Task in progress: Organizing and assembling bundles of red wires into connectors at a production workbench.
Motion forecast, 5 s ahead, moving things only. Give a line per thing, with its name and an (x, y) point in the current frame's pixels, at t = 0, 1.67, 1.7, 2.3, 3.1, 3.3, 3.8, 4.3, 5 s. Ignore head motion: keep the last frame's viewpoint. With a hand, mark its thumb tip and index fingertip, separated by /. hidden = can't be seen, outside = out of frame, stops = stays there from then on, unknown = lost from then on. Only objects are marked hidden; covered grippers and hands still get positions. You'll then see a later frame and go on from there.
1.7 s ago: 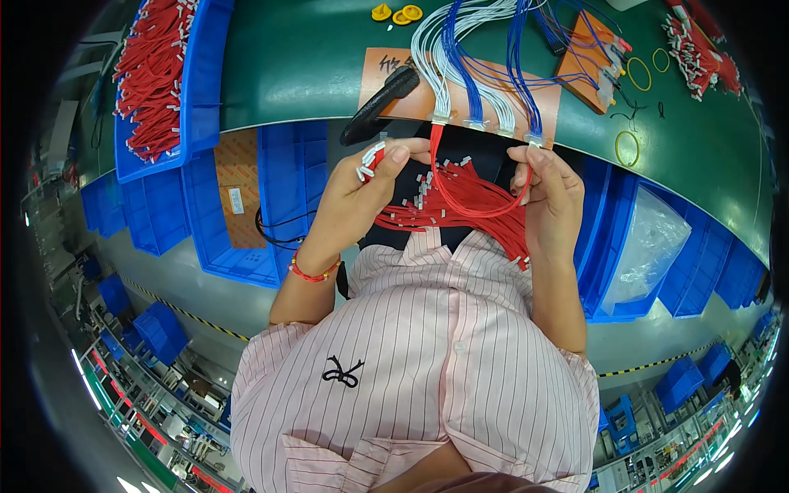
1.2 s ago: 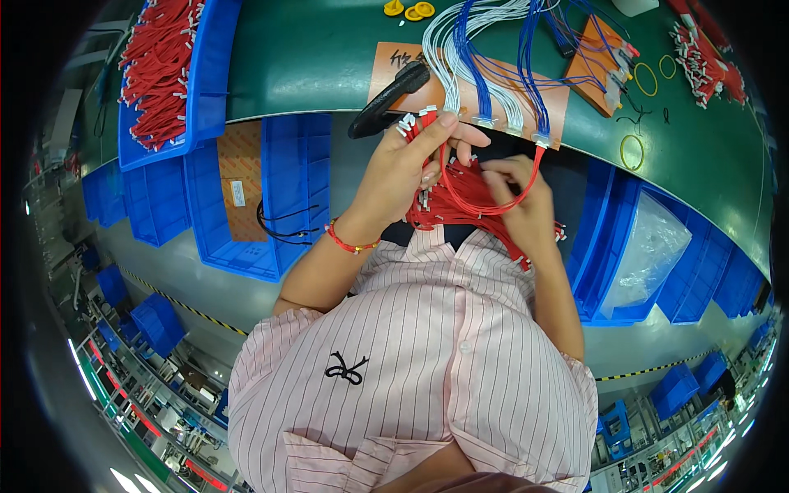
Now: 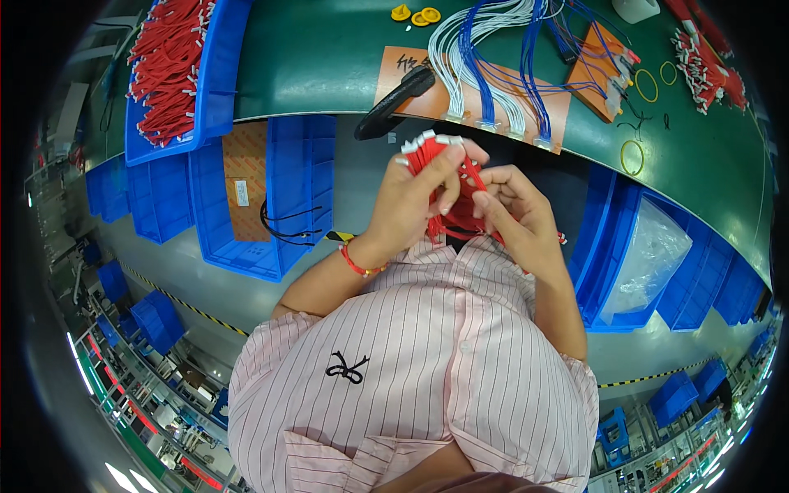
bundle of red wires with white connectors: (427, 160) (406, 136) (408, 134) (428, 135) (356, 176) (408, 201) (431, 177) (412, 146) (402, 137)
red wire with white connectors: (480, 187) (489, 220) (490, 219) (492, 212) hidden hidden hidden hidden hidden
red wire with white connectors: hidden hidden hidden hidden hidden hidden (479, 186) (513, 196) (487, 204)
left hand: (458, 150)/(480, 158) (436, 124)/(462, 135) (437, 123)/(464, 136) (454, 125)/(476, 149) (393, 168)/(414, 201) (444, 197)/(450, 208) (465, 161)/(488, 162) (448, 132)/(464, 146) (435, 125)/(461, 136)
right hand: (481, 199)/(477, 185) (549, 156)/(520, 154) (549, 157)/(520, 153) (547, 154)/(513, 157) (499, 184)/(505, 180) (508, 183)/(512, 177) (487, 194)/(485, 190) (572, 211)/(562, 204) (540, 157)/(523, 153)

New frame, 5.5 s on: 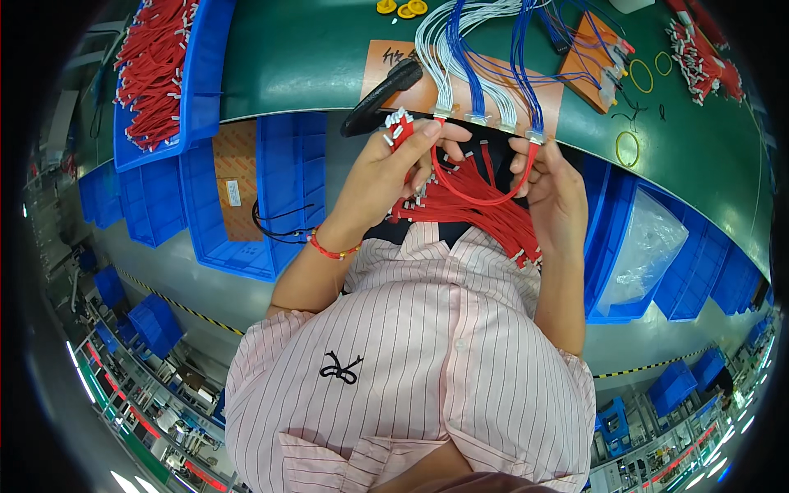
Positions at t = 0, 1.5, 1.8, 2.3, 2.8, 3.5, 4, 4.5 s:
bundle of red wires with white connectors: (402, 136) (408, 135) (406, 130) (385, 137) (412, 129) (414, 182) (402, 140) (405, 134)
red wire with white connectors: hidden (504, 200) (477, 206) (474, 204) (482, 208) hidden hidden hidden
red wire with white connectors: hidden hidden hidden hidden hidden (492, 206) (482, 184) (478, 214)
left hand: (435, 123)/(463, 139) (440, 123)/(463, 145) (438, 119)/(459, 142) (414, 123)/(449, 131) (440, 117)/(470, 137) (440, 178)/(435, 227) (440, 132)/(458, 150) (441, 121)/(456, 135)
right hand: (545, 151)/(518, 145) (559, 209)/(548, 202) (531, 170)/(509, 162) (538, 148)/(507, 150) (539, 155)/(512, 153) (502, 173)/(499, 173) (496, 193)/(491, 182) (544, 180)/(523, 173)

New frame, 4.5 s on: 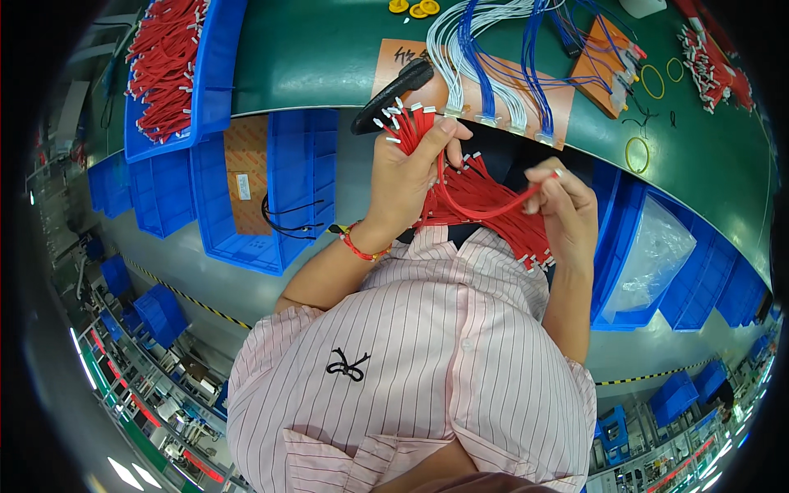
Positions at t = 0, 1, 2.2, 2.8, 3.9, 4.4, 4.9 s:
bundle of red wires with white connectors: (413, 133) (418, 126) (429, 188) (411, 134) (389, 134) (411, 125) (416, 129)
red wire with white connectors: hidden hidden (489, 218) (510, 202) (486, 209) (487, 208) (489, 202)
left hand: (449, 121)/(464, 136) (452, 118)/(478, 139) (468, 184)/(486, 168) (450, 125)/(463, 137) (423, 120)/(452, 134) (447, 117)/(471, 138) (446, 124)/(459, 160)
right hand: (551, 182)/(531, 175) (547, 156)/(521, 152) (489, 183)/(494, 167) (579, 220)/(568, 211) (546, 153)/(527, 149) (541, 157)/(524, 152) (503, 166)/(506, 163)

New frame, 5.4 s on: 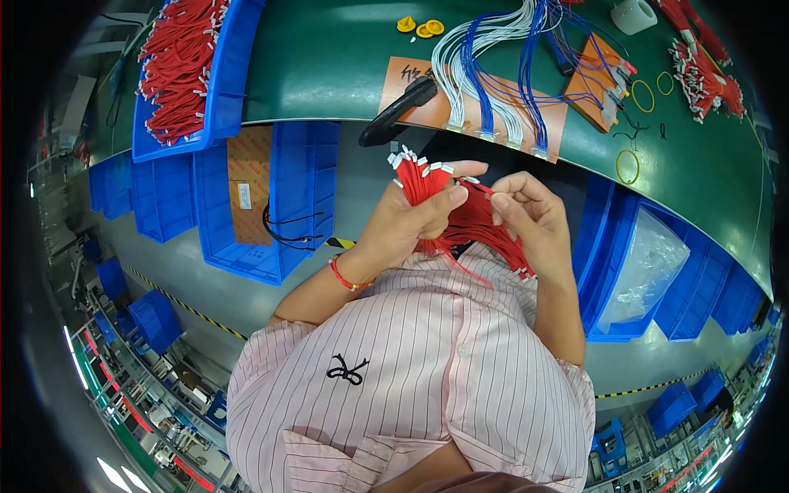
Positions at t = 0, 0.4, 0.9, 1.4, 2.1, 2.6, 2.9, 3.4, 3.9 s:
bundle of red wires with white connectors: (422, 185) (415, 148) (414, 149) (400, 152) (421, 137) (439, 213) (432, 190) (413, 148) (411, 144)
red wire with white connectors: (486, 190) (497, 200) (478, 205) (483, 221) (490, 221) hidden hidden hidden hidden
red wire with white connectors: hidden hidden hidden hidden hidden (513, 194) (476, 217) (504, 204) (477, 209)
left hand: (461, 185)/(475, 197) (451, 142)/(466, 159) (451, 136)/(466, 148) (433, 139)/(463, 150) (453, 132)/(475, 153) (470, 218)/(474, 256) (469, 193)/(481, 192) (452, 140)/(467, 156) (451, 137)/(465, 154)
right hand: (496, 199)/(491, 196) (545, 221)/(537, 208) (527, 178)/(511, 173) (540, 166)/(521, 162) (492, 191)/(496, 181) (516, 194)/(509, 195) (487, 200)/(471, 198) (563, 224)/(554, 210) (519, 184)/(508, 179)

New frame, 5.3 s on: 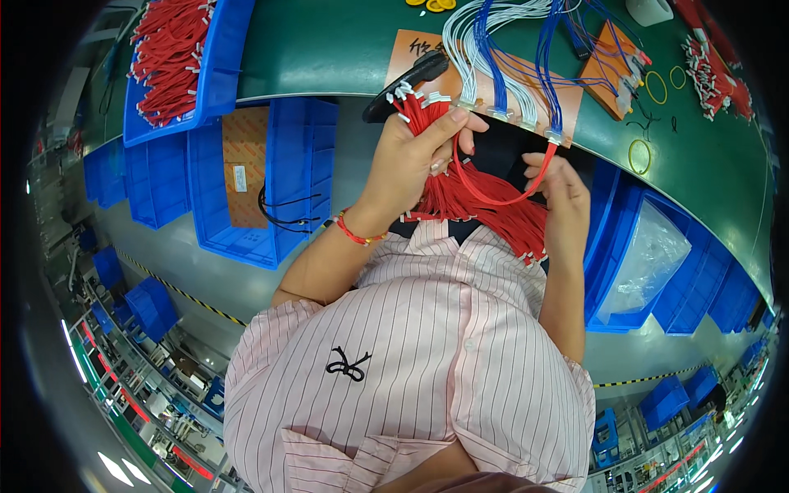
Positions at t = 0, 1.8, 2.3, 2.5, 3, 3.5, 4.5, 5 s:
bundle of red wires with white connectors: (420, 117) (421, 124) (412, 131) (410, 132) (425, 121) (429, 148) (420, 129) (415, 127)
red wire with white connectors: hidden hidden hidden hidden hidden hidden (521, 184) (491, 200)
left hand: (461, 112)/(480, 127) (460, 112)/(474, 133) (445, 119)/(474, 128) (443, 123)/(472, 131) (461, 115)/(485, 130) (468, 145)/(468, 188) (460, 117)/(471, 139) (458, 112)/(476, 125)
right hand: (539, 164)/(525, 157) (546, 173)/(523, 165) (551, 152)/(527, 154) (555, 151)/(528, 155) (556, 151)/(527, 143) (503, 177)/(509, 171) (586, 202)/(572, 186) (545, 159)/(526, 154)

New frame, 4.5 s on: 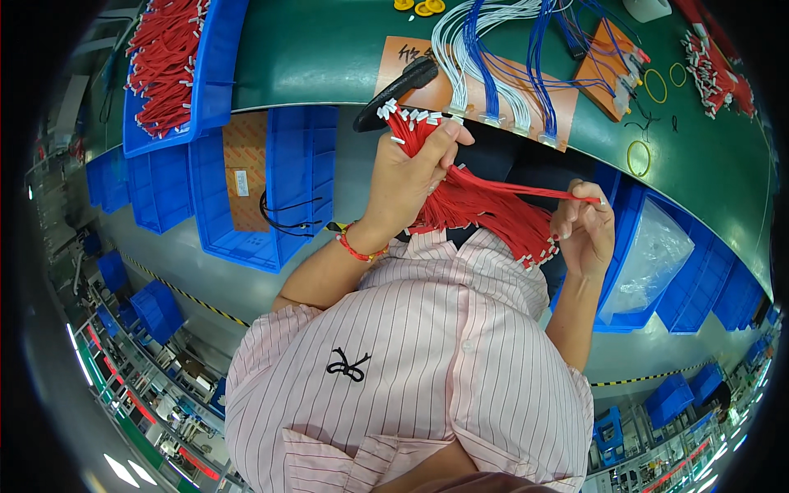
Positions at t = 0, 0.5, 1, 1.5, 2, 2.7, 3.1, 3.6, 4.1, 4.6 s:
bundle of red wires with white connectors: (413, 136) (408, 134) (396, 143) (425, 128) (419, 169) (422, 167) (415, 136) (410, 127) (407, 130) (398, 143)
red wire with white connectors: (517, 189) (486, 206) (489, 211) (497, 209) (496, 191) hidden hidden hidden hidden hidden
red wire with white connectors: hidden hidden hidden hidden hidden (479, 193) (483, 208) (476, 199) (513, 202) (485, 199)
left hand: (453, 123)/(465, 144) (450, 118)/(469, 130) (431, 129)/(461, 134) (455, 113)/(484, 136) (451, 157)/(461, 199) (462, 155)/(480, 160) (454, 126)/(472, 142) (450, 119)/(470, 135) (449, 118)/(469, 131) (431, 129)/(461, 129)
right hand: (584, 206)/(569, 190) (541, 163)/(522, 158) (552, 155)/(525, 152) (523, 170)/(513, 161) (476, 184)/(483, 175) (477, 205)/(472, 192) (505, 218)/(494, 204) (491, 207)/(477, 188) (581, 201)/(565, 189) (546, 152)/(525, 147)

